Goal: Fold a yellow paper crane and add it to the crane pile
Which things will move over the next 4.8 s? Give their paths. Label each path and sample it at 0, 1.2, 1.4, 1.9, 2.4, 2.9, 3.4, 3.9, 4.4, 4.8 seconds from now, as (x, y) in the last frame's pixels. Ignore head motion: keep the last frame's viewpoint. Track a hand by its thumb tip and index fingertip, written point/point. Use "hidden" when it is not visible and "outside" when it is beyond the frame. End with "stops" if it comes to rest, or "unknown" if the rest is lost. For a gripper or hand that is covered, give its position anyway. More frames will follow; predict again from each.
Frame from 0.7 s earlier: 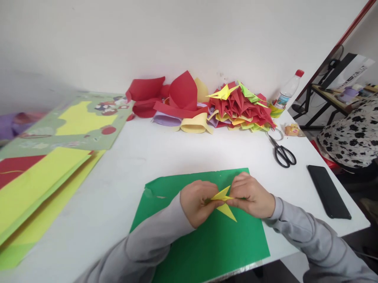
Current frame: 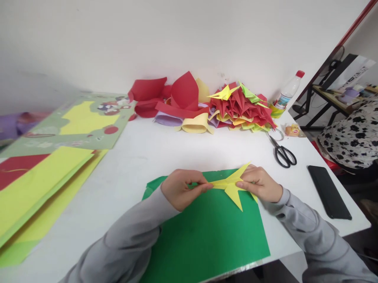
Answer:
yellow paper crane: (230, 185) (235, 173) (229, 183) (226, 193) (225, 193) (226, 193) (225, 184) (224, 184) (224, 183) (224, 181)
left hand: (212, 184)/(206, 195) (207, 175)/(205, 170) (216, 182)/(217, 173) (221, 189)/(221, 193) (217, 196)/(218, 201) (220, 196)/(222, 201) (218, 188)/(218, 193) (217, 188)/(210, 197) (215, 191)/(217, 188) (219, 195)/(223, 195)
right hand: (235, 184)/(254, 189) (242, 174)/(245, 183) (242, 177)/(233, 175) (228, 193)/(229, 189) (230, 194)/(231, 197) (229, 198)/(227, 196) (221, 186)/(229, 192) (222, 186)/(232, 190) stops

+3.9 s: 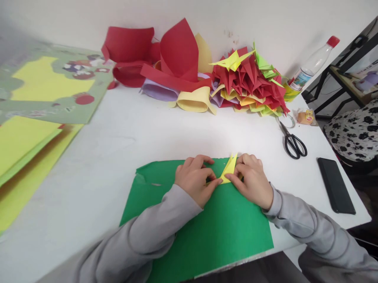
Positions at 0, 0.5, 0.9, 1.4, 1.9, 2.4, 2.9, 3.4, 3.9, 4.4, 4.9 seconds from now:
left hand: (219, 176)/(211, 185) (218, 181)/(219, 178) (222, 186)/(226, 185) (221, 191)/(224, 188) (215, 183)/(216, 182) (216, 181)/(213, 185) (212, 179)/(214, 181) (218, 190)/(219, 180) (204, 175)/(207, 162) (211, 166)/(206, 173) (208, 170)/(201, 176)
right hand: (225, 174)/(236, 180) (224, 175)/(235, 178) (223, 175)/(235, 178) (223, 174)/(234, 177) (226, 173)/(238, 178) (229, 171)/(226, 175) (229, 182)/(222, 176) (228, 180)/(223, 177) stops

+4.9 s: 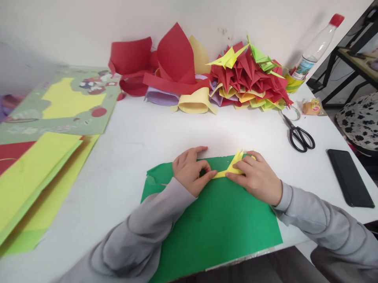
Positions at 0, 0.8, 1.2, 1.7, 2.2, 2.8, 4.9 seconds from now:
yellow paper crane: (233, 167) (227, 167) (224, 167) (224, 168) (243, 168) (241, 180) (240, 203)
left hand: (213, 168)/(207, 175) (218, 189)/(228, 190) (219, 204)/(231, 197) (222, 208)/(236, 199) (222, 189)/(223, 183) (234, 183)/(225, 166) (255, 194)/(250, 185)
right hand: (232, 176)/(227, 176) (234, 171)/(227, 180) (232, 171)/(225, 180) (233, 171)/(227, 180) (246, 175)/(239, 177) (238, 180)/(239, 171) (256, 158)/(252, 165)

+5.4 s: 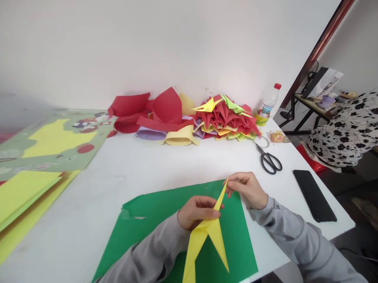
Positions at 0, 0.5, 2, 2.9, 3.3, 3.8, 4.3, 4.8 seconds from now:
yellow paper crane: (209, 227) (210, 229) (218, 227) (213, 226) (207, 234) (206, 230) stops
right hand: (226, 184)/(224, 186) (226, 185)/(225, 188) (221, 193)/(226, 199) (219, 201)/(221, 203) (220, 199)/(221, 198) (226, 189)/(223, 190) (226, 185)/(223, 191) (219, 192)/(222, 197)

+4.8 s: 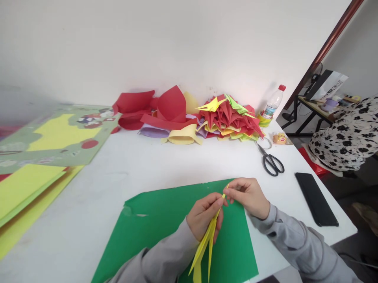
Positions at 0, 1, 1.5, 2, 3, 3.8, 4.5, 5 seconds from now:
left hand: (226, 196)/(225, 206) (227, 198)/(227, 208) (228, 200)/(226, 211) (226, 204)/(226, 214) (228, 204)/(227, 215) (229, 201)/(226, 213) (229, 204)/(225, 218) (227, 201)/(225, 214)
right hand: (222, 192)/(225, 197) (224, 192)/(228, 196) (228, 184)/(230, 195) (221, 203)/(231, 202) (227, 186)/(233, 202) (227, 185)/(233, 196) (235, 176)/(229, 197) (220, 202)/(229, 199)

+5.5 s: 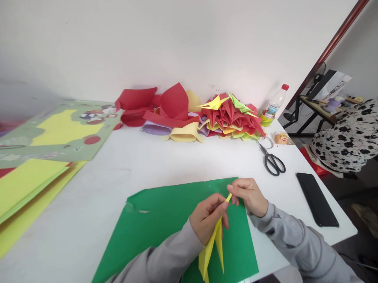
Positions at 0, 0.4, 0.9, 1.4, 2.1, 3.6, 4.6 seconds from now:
yellow paper crane: (216, 230) (216, 232) (217, 219) (221, 218) (226, 212) (227, 204) (228, 200)
left hand: (230, 200)/(227, 210) (230, 202)/(226, 210) (224, 193)/(225, 207) (228, 200)/(225, 211) (232, 203)/(228, 211) (225, 203)/(228, 211) (224, 202)/(225, 200)
right hand: (226, 186)/(232, 200) (218, 203)/(232, 203) (228, 181)/(234, 192) (223, 197)/(232, 200) (238, 172)/(233, 190) (225, 202)/(226, 201) (225, 201)/(226, 197)

